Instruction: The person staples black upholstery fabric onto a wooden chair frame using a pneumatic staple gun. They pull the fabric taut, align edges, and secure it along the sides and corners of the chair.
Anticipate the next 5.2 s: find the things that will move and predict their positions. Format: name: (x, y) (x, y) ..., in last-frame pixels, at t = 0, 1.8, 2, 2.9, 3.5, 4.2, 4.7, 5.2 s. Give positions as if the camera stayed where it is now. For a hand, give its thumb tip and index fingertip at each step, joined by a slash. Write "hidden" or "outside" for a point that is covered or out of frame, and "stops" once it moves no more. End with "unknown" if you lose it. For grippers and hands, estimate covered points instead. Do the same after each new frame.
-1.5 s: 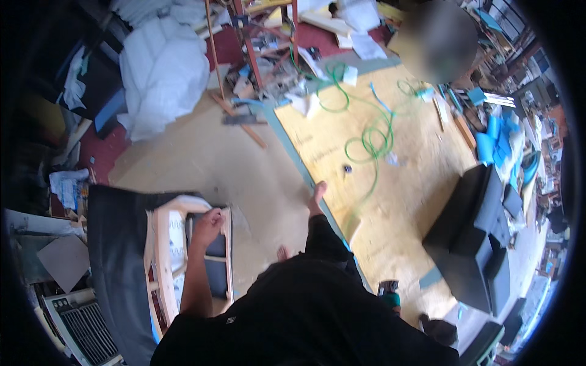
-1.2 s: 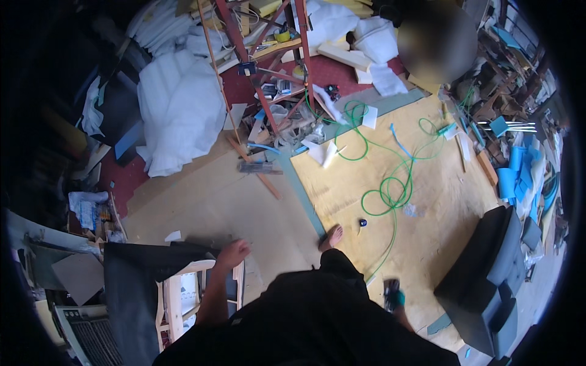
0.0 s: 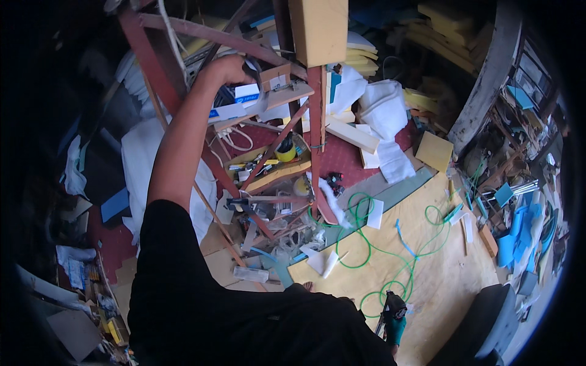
pneumatic staple gun: (393, 309) (455, 304) (467, 312) outside outside hidden hidden hidden
strip of staples: hidden (208, 125) (259, 243) outside hidden hidden hidden hidden
left hand: (251, 84)/(243, 74) (192, 122)/(183, 113) (234, 255)/(224, 244) outside unknown
right hand: (385, 317)/(391, 311) (444, 310)/(451, 298) (460, 316)/(456, 309) outside outside unknown

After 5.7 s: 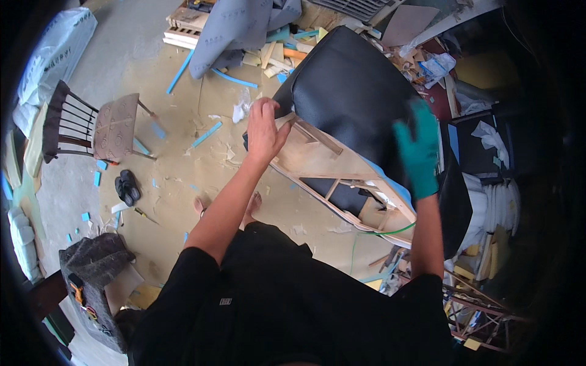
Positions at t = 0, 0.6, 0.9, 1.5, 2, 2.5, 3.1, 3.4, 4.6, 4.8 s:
pneumatic staple gun: (436, 177) (432, 134) stops
wooden chair frame with black upholstery: (357, 142) (367, 150) (367, 144) (371, 145) (364, 142) (367, 139) (358, 143) (356, 144) (375, 149) (370, 147)
left hand: (282, 121)/(278, 107) (289, 105)/(293, 98) (301, 114)/(298, 102) (302, 123)/(293, 122) (298, 123)/(291, 116) (292, 108)/(288, 101) (295, 91)/(301, 86) (303, 78)/(307, 82) (306, 89)/(303, 83) (319, 104)/(315, 100)
right hand: (395, 125)/(407, 106) (327, 119)/(325, 103) (328, 113)/(327, 103) (323, 137)/(320, 124) (321, 138)/(316, 124) (331, 113)/(332, 102) (344, 75)/(334, 79) (348, 75)/(336, 75) (362, 75)/(351, 74) (362, 75)/(351, 74)

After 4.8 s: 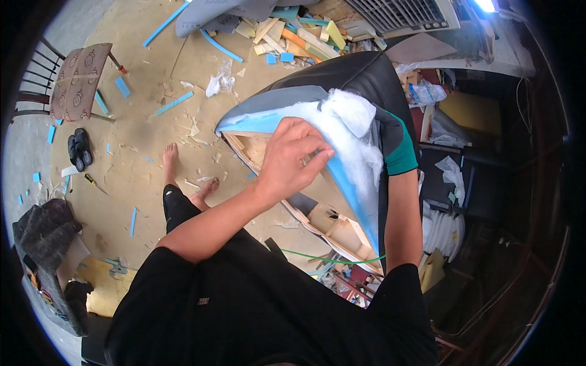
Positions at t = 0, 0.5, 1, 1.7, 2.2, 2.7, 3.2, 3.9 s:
wooden chair frame with black upholstery: (334, 156) (342, 153) (349, 154) (369, 167) (351, 182) (352, 181) (344, 169) (350, 163)
left hand: (325, 149)/(322, 141) (302, 121)/(309, 106) (298, 119)/(309, 109) (282, 129)/(293, 117) (295, 115)/(295, 112) (304, 107)/(298, 115) (302, 110)/(296, 119) (294, 128)/(283, 134)
right hand: (370, 112)/(359, 104) (345, 151)/(346, 141) (331, 165)/(336, 148) (313, 157)/(323, 131) (324, 143)/(330, 128) (329, 141)/(334, 127) (327, 143)/(330, 128) (320, 162)/(323, 150)

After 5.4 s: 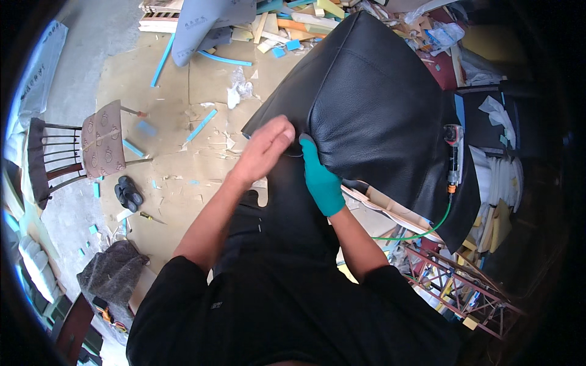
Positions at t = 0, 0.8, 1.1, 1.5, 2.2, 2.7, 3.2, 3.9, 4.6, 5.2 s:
pneumatic staple gun: (453, 151) (453, 151) (453, 151) (455, 151) (448, 137) (400, 253) (287, 150) (288, 144) (292, 141) (247, 268)
wooden chair frame with black upholstery: (366, 128) (369, 124) (375, 129) (375, 135) (367, 137) (367, 141) (349, 133) (342, 123) (343, 120) (365, 131)
left hand: (293, 134)/(290, 133) (303, 137)/(328, 111) (308, 130)/(322, 108) (307, 120)/(322, 97) (312, 124)/(323, 100) (310, 119)/(322, 96) (313, 117)/(325, 93) (317, 116)/(329, 93) (315, 119)/(326, 93) (351, 101)/(369, 86)
right hand: (301, 144)/(305, 134) (298, 149)/(305, 131) (309, 137)/(314, 130) (441, 178)/(452, 170) (446, 155)/(455, 146) (389, 259)/(391, 248) (272, 166)/(302, 151) (280, 157)/(294, 147) (284, 156)/(299, 146) (238, 271)/(241, 272)

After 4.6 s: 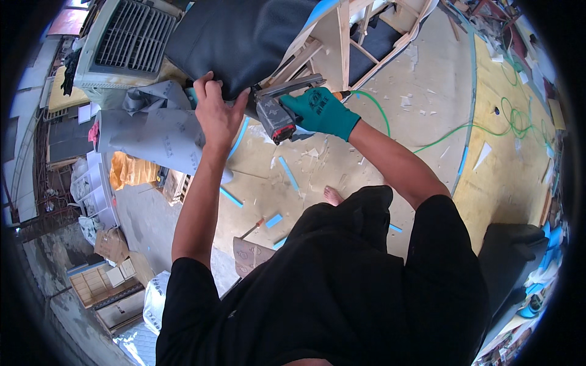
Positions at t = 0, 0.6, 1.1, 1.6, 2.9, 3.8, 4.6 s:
pneumatic staple gun: (282, 107) (423, 193) (461, 168) (495, 142) (517, 194) (537, 222) hidden
wooden chair frame with black upholstery: (298, 46) (311, 26) (311, 26) (320, 17) (322, 54) (412, 96) (441, 158)
left hand: (246, 91)/(221, 83) (218, 67)/(206, 53) (310, 10)/outside (323, 19)/(321, 7) outside/(238, 4) (452, 188)/(443, 164) (429, 219)/(428, 209)
right hand: (290, 118)/(284, 102) (421, 204)/(424, 201) (442, 264)/(442, 267) (493, 158)/(495, 152) (509, 204)/(510, 202) (539, 235)/(539, 234) (518, 241)/(520, 241)

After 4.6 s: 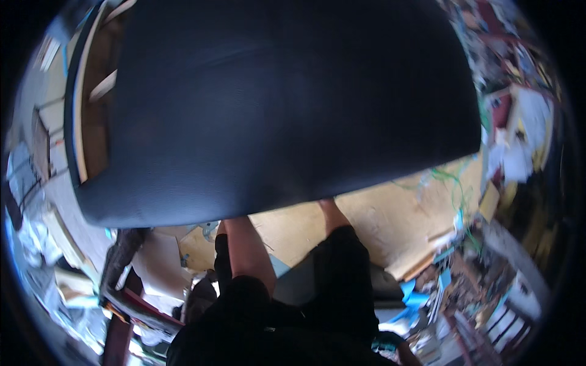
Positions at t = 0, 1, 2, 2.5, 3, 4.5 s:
pneumatic staple gun: hidden (389, 286) (250, 303) (163, 285) (119, 254) (45, 103)
wooden chair frame with black upholstery: (270, 105) (231, 43) stops
left hand: (196, 181)/(206, 167) (161, 244)/(168, 240) (82, 234)/(87, 234) (57, 220)/(61, 221) (36, 113)/(40, 112) (120, 0)/(121, 1)
right hand: (356, 296)/(360, 297) (384, 298)/(390, 287) (241, 315)/(249, 307) (159, 298)/(167, 290) (114, 263)/(122, 252) (39, 113)/(47, 104)

